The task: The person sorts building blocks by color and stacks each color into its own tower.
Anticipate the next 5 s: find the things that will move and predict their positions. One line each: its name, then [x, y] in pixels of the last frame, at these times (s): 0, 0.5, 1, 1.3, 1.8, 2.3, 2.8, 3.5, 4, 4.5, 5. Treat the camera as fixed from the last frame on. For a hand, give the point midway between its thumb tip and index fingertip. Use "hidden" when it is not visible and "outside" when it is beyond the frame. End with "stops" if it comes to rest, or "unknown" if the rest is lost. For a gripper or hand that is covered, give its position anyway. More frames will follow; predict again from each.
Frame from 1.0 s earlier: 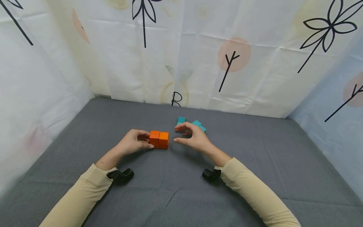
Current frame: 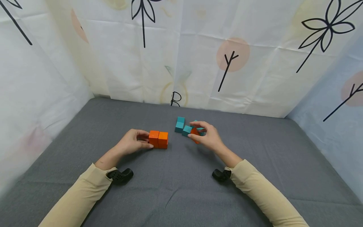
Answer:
orange triangular block: [195, 134] [195, 134] [194, 136] [194, 137] [191, 139] [187, 137] [185, 134] [181, 128] [173, 127] [166, 129] [158, 130]
right hand: [189, 130] [189, 132] [188, 137] [188, 138] [188, 135] [187, 134] [186, 134] [182, 129] [175, 127] [167, 129] [160, 131]

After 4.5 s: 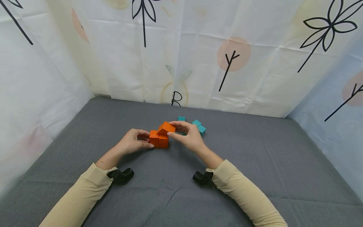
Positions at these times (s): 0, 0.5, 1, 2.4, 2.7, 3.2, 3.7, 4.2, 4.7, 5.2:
orange triangular block: [166, 129] [159, 130] [159, 132] [160, 133] stops
left hand: [151, 142] [152, 141] [152, 142] [153, 141] [155, 136] [162, 127] [173, 123] [184, 122] [191, 126] [196, 131]
right hand: [168, 129] [161, 131] [161, 134] [163, 135] [166, 134] [176, 131] [187, 129] [194, 128] [198, 127] [201, 127]

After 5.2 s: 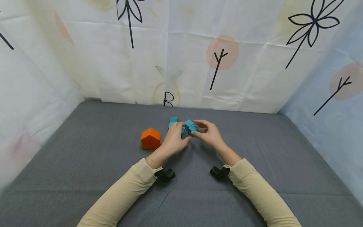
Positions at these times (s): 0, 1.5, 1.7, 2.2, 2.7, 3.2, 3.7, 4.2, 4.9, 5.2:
teal cube: [193, 129] [196, 137] [198, 139] [202, 140] stops
left hand: [187, 130] [195, 138] [196, 139] [200, 141] [201, 141] [196, 138] [195, 128] [191, 122] [191, 124] [191, 127]
right hand: [192, 127] [198, 137] [199, 138] [203, 140] stops

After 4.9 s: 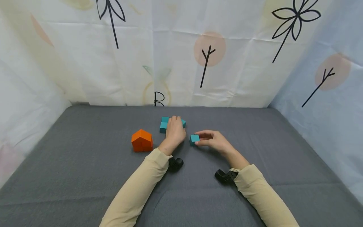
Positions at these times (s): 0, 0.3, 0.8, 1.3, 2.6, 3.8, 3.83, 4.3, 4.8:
teal cube: [183, 124] [184, 125] [184, 125] [187, 127] [187, 139] stops
left hand: [182, 124] [182, 126] [184, 123] [187, 125] [186, 140] [190, 137] [190, 137] [183, 127] [179, 127]

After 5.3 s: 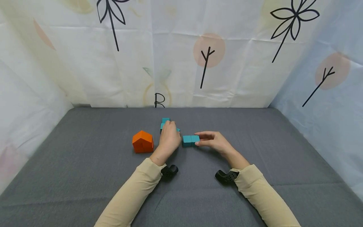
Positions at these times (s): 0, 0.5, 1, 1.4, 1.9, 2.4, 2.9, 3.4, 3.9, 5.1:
teal cube: [178, 130] [179, 131] [181, 129] [183, 128] [191, 131] [194, 133] stops
left hand: [176, 128] [178, 133] [180, 128] [183, 125] [191, 130] [194, 133] [195, 134] [195, 136] [195, 136] [177, 123]

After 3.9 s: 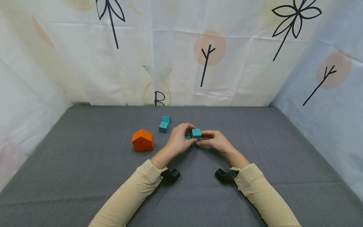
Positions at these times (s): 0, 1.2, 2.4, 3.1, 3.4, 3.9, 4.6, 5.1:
teal cube: [163, 127] hidden [170, 128] [172, 130] [173, 130] [177, 129] [184, 129] [187, 133]
left hand: [196, 134] [177, 121] [167, 126] [172, 129] [174, 128] [178, 127] [185, 129] [189, 133]

